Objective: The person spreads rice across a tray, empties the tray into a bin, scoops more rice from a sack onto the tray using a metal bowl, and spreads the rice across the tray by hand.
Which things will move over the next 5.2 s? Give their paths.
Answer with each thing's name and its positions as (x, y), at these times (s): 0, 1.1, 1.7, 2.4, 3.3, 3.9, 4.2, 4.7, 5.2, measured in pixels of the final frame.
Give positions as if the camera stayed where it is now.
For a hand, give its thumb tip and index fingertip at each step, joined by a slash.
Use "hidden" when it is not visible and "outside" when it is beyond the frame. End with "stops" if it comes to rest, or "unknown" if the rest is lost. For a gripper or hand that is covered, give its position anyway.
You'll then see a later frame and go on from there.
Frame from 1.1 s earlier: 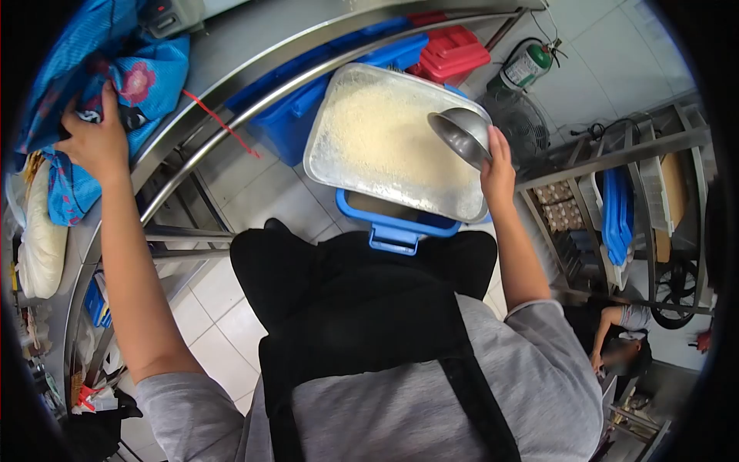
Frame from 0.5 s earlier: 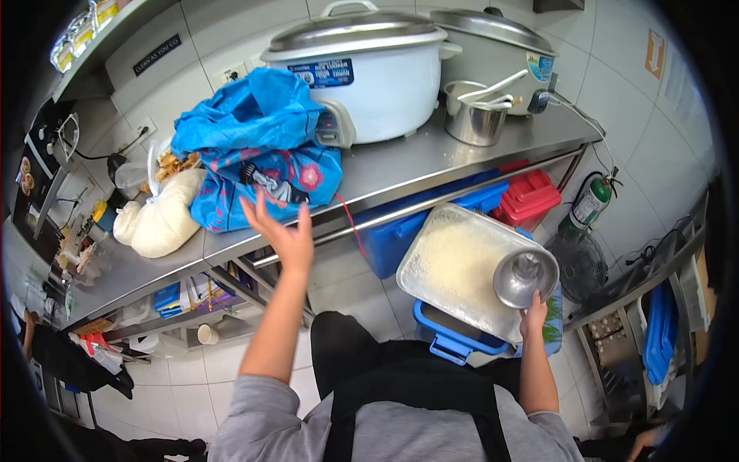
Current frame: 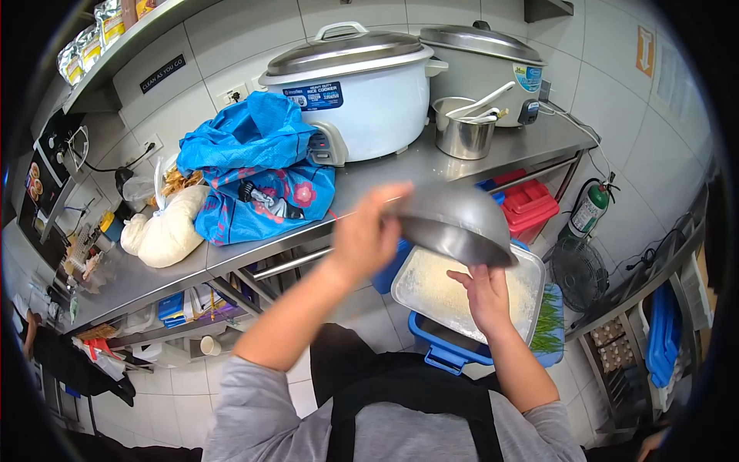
left hand: (390, 214)/(406, 183) (419, 215)/(429, 182) (425, 202)/(438, 175) (425, 199)/(433, 173) (427, 202)/(435, 174) stops
right hand: (478, 261)/(487, 229) (422, 279)/(424, 260) (427, 244)/(430, 230) (432, 260)/(431, 245) (442, 296)/(436, 279) (467, 273)/(471, 258) (438, 300)/(435, 283) (499, 273)/(503, 259) (461, 305)/(461, 288)

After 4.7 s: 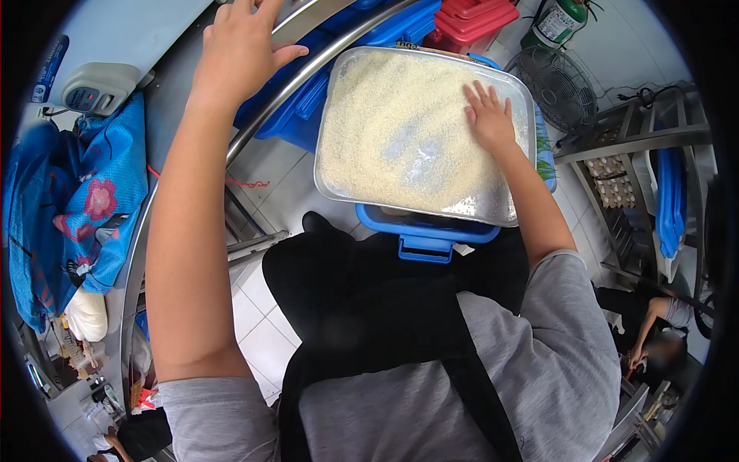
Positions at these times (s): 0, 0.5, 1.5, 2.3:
right hand: (467, 108)/(467, 86) (424, 170)/(417, 144) (413, 88)/(425, 69) (485, 109)/(501, 95)

